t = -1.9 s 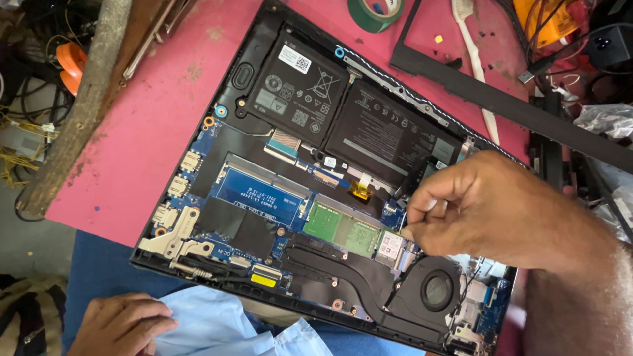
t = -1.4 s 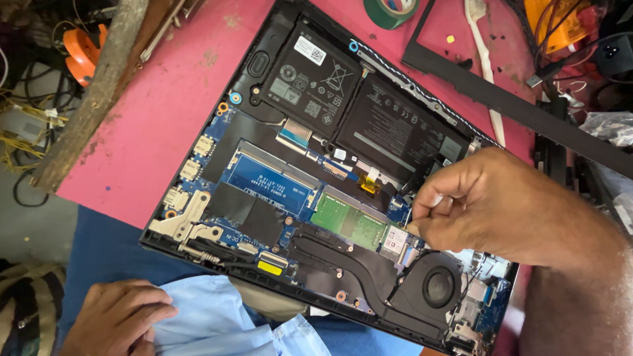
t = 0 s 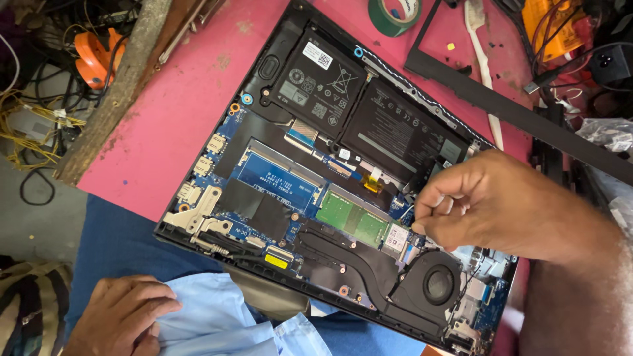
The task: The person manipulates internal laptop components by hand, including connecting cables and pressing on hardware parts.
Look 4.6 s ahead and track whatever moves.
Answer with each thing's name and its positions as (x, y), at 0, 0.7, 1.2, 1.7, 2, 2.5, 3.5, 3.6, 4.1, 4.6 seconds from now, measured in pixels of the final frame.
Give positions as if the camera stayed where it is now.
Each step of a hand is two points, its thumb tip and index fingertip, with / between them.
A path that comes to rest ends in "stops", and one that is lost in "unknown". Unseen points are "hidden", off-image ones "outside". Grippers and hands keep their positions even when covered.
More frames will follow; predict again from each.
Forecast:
thin Wi-Fi antenna cable: (408, 215) (423, 183) (420, 200) (415, 203) (408, 201) (416, 202) (424, 202) (430, 205) (429, 203) (424, 203)
left hand: (152, 327)/(172, 302) (153, 269)/(161, 264) (149, 263)/(155, 261) (145, 263)/(152, 262) (141, 268)/(149, 264) (268, 317)/(274, 299) (413, 255)/(420, 215) (414, 255)/(421, 214) (409, 251)/(420, 213) (406, 249)/(420, 213)
right hand: (426, 236)/(419, 230) (436, 188)/(467, 181) (425, 209)/(424, 194) (436, 206)/(430, 200) (436, 213)/(421, 198) (441, 213)/(426, 196) (441, 221)/(429, 196) (439, 221)/(429, 196) (440, 221)/(427, 196) (435, 219)/(425, 196)

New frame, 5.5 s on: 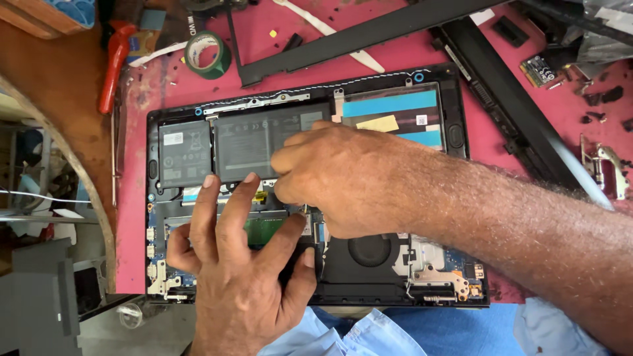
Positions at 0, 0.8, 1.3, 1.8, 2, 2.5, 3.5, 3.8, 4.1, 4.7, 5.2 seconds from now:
right hand: (328, 211)/(304, 203) (330, 211)/(303, 202) (328, 211)/(301, 203) (328, 212)/(303, 202) (328, 210)/(304, 200) (332, 211)/(313, 200) (333, 213)/(308, 208) (339, 216)/(304, 203) (341, 216)/(309, 206) (335, 217)/(304, 208) (331, 216)/(309, 208)

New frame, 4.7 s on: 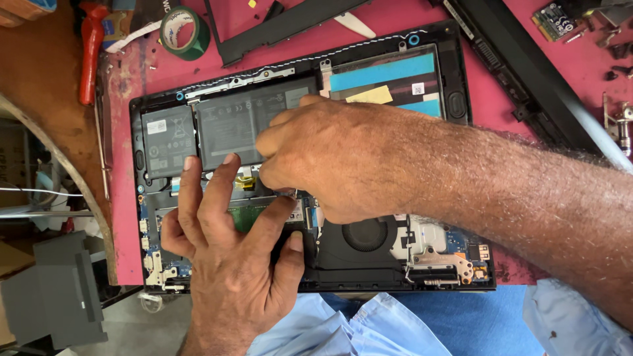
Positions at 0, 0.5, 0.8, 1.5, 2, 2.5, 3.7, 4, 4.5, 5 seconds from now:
thin Wi-Fi antenna cable: (296, 194) (296, 194) (296, 196) (297, 196) (292, 194) (282, 199) (286, 194) (289, 191) (292, 196) (289, 199)
left hand: (299, 235)/(293, 200) (298, 234)/(293, 201) (299, 234)/(292, 200) (294, 234)/(293, 200) (291, 239)/(290, 199) (279, 245)/(275, 205) (283, 242)/(284, 203) stops
right hand: (330, 194)/(297, 186) (327, 193)/(302, 186) (326, 196)/(296, 185) (326, 196)/(302, 186) (330, 192)/(294, 191) (320, 194)/(283, 191) (321, 185)/(286, 188) (327, 188)/(291, 186) stops

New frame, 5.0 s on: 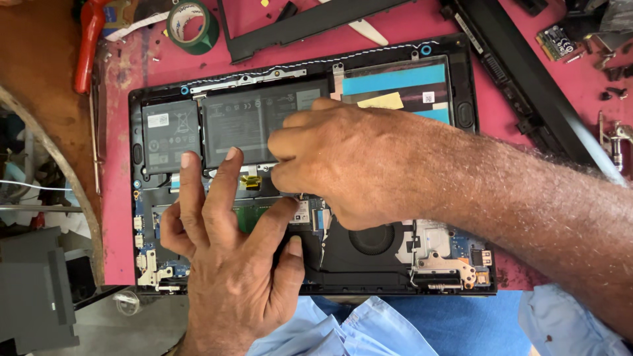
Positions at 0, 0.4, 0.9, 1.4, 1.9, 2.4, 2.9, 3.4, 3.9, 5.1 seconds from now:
thin Wi-Fi antenna cable: (300, 197) (295, 199) (284, 198) (264, 205) (248, 208) (236, 209) (243, 214) (253, 205) (252, 212) (255, 211)
left hand: (296, 239)/(295, 200) (293, 239)/(292, 198) (275, 247)/(271, 200) (247, 249)/(239, 227) (237, 258)/(225, 239) (231, 262)/(214, 245) (238, 262)/(217, 238) (241, 261)/(217, 230) (239, 262)/(216, 236) (252, 261)/(238, 234)
right hand: (336, 193)/(303, 188) (332, 193)/(308, 191) (318, 194)/(295, 194) (300, 193)/(267, 199) (281, 198)/(256, 203) (280, 212)/(254, 213) (276, 203)/(253, 201) (288, 196)/(275, 189) (283, 203)/(274, 198) (280, 186)/(253, 194)

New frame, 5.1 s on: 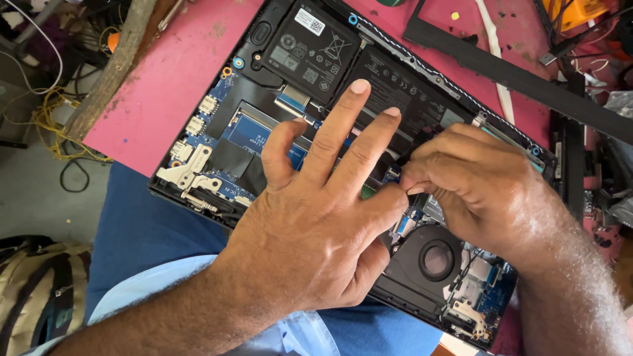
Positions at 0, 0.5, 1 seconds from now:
left hand: (376, 238)/(383, 205) (382, 239)/(394, 205) (390, 237)/(400, 206)

